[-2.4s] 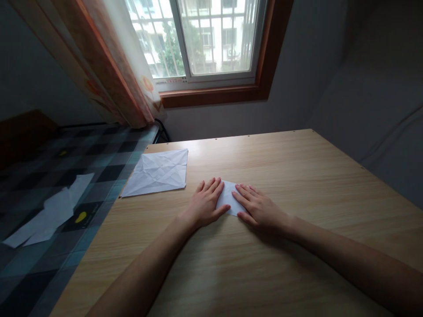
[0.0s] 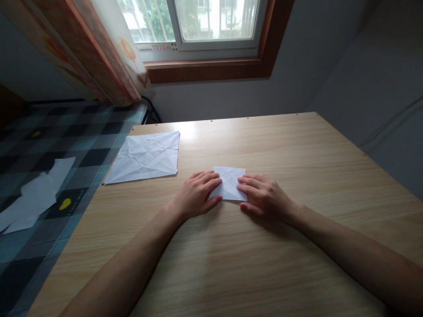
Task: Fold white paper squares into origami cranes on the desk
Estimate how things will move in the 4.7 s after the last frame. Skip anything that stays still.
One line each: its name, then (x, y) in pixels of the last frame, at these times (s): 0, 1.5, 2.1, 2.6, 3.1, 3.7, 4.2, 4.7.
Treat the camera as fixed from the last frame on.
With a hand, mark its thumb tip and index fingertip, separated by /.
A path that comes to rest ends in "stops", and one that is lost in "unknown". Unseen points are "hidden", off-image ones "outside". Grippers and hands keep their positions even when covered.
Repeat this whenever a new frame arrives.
left hand: (222, 199)/(223, 183) (218, 186)/(223, 164) (225, 206)/(236, 188) (225, 196)/(230, 196) (226, 194)/(229, 190) (232, 189)/(232, 181) (227, 189)/(232, 161) (222, 191)/(224, 180)
right hand: (242, 203)/(237, 190) (234, 186)/(229, 186) (233, 190)/(222, 188) (238, 188)/(232, 193) (240, 190)/(230, 190) (249, 200)/(243, 202) (243, 199)/(241, 201) (241, 198)/(239, 201)

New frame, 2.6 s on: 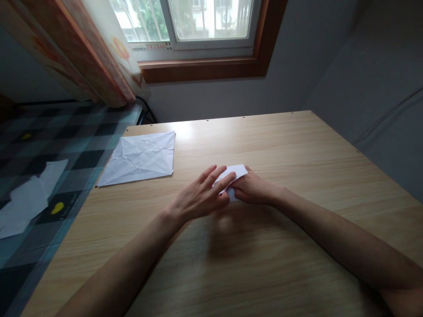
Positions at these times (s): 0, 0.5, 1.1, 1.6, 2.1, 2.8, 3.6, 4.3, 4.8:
folded white origami paper: (231, 181) (230, 182) (231, 181) (225, 179) (226, 176) (222, 174) stops
left hand: (221, 196)/(226, 196) (222, 194)/(225, 190) (228, 189)/(229, 181) (222, 189)/(227, 161) (218, 191)/(219, 180) (213, 171)/(219, 141) (219, 163)/(218, 166) (218, 165)/(205, 174) (220, 158)/(213, 167)
right hand: (234, 188)/(228, 193) (236, 189)/(226, 189) (245, 199)/(239, 201) (239, 198)/(237, 201) stops

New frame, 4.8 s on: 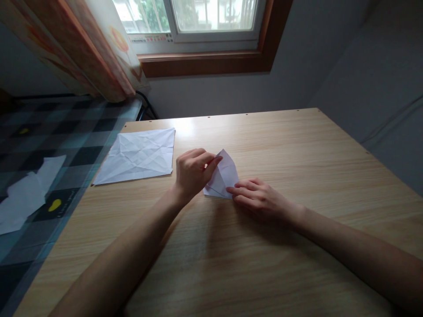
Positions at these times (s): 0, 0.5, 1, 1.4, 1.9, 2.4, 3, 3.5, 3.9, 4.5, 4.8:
left hand: (222, 157)/(215, 166) (224, 168)/(210, 172) (223, 182)/(216, 176) (224, 209)/(227, 190) (222, 205)/(225, 192) (222, 205)/(228, 196) (221, 207)/(232, 198) (223, 209)/(232, 197) (223, 209)/(231, 200) (223, 212)/(233, 199) (223, 214)/(235, 202)
right hand: (240, 203)/(235, 203) (241, 203)/(234, 203) (234, 211)/(226, 197) (240, 204)/(230, 195) (248, 185)/(240, 184) (240, 177)/(242, 180) (235, 178)/(232, 183) (250, 183)/(250, 165) (239, 177)/(244, 174) (233, 170)/(242, 165) (229, 169)/(234, 168)

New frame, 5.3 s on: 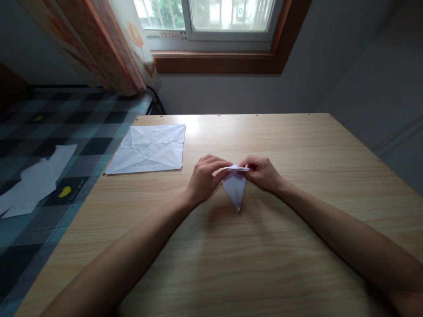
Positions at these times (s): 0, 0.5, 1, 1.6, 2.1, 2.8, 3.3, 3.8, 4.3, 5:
folded white origami paper: (235, 183) (235, 185) (233, 181) (237, 188) (233, 186) (234, 189) (234, 189) (235, 188) (235, 192) (231, 188)
left hand: (231, 170)/(232, 166) (229, 168)/(229, 170) (227, 168)/(226, 171) (228, 181)/(230, 185) (242, 207)/(227, 189) (236, 227)/(230, 182) (235, 216)/(228, 188) (231, 208)/(229, 189) (227, 200)/(227, 190) (221, 181)/(214, 184)
right hand: (238, 170)/(240, 172) (238, 167)/(239, 170) (238, 175)/(245, 178) (244, 176)/(242, 179) (249, 202)/(237, 194) (248, 215)/(236, 208) (245, 212)/(236, 186) (252, 215)/(241, 207) (246, 185)/(240, 186) (238, 181)/(245, 185)

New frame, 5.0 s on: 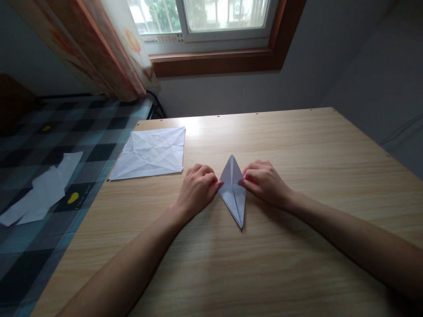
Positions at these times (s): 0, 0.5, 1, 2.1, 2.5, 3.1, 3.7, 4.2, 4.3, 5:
left hand: (222, 183)/(216, 186) (222, 183)/(225, 179) (224, 186)/(221, 179) (217, 182)/(222, 184) (226, 189)/(227, 189) (225, 182)/(220, 172) (222, 180)/(219, 177) (223, 180)/(222, 183) (223, 181)/(224, 185) (236, 198)/(224, 190)
right hand: (240, 182)/(247, 186) (239, 178)/(242, 175) (240, 184)/(243, 178) (254, 180)/(247, 186) (251, 182)/(246, 187) (243, 179)/(242, 171) (244, 177)/(240, 170) (246, 174)/(242, 179) (246, 175)/(242, 181) (242, 190)/(242, 185)

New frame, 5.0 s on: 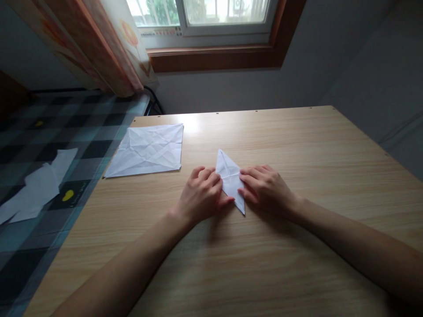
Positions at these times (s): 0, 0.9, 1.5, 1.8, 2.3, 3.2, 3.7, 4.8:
left hand: (235, 197)/(222, 188) (227, 190)/(222, 185) (222, 184)/(222, 176) (226, 187)/(223, 176) (225, 188)/(228, 186) (219, 187)/(217, 187) (211, 187)/(227, 183) (226, 188)/(222, 191)
right hand: (241, 189)/(240, 184) (239, 208)/(236, 181) (250, 190)/(237, 186) (244, 192)/(234, 183) (240, 191)/(231, 172) (244, 190)/(243, 169) (248, 187)/(239, 189) (243, 188)/(246, 193)

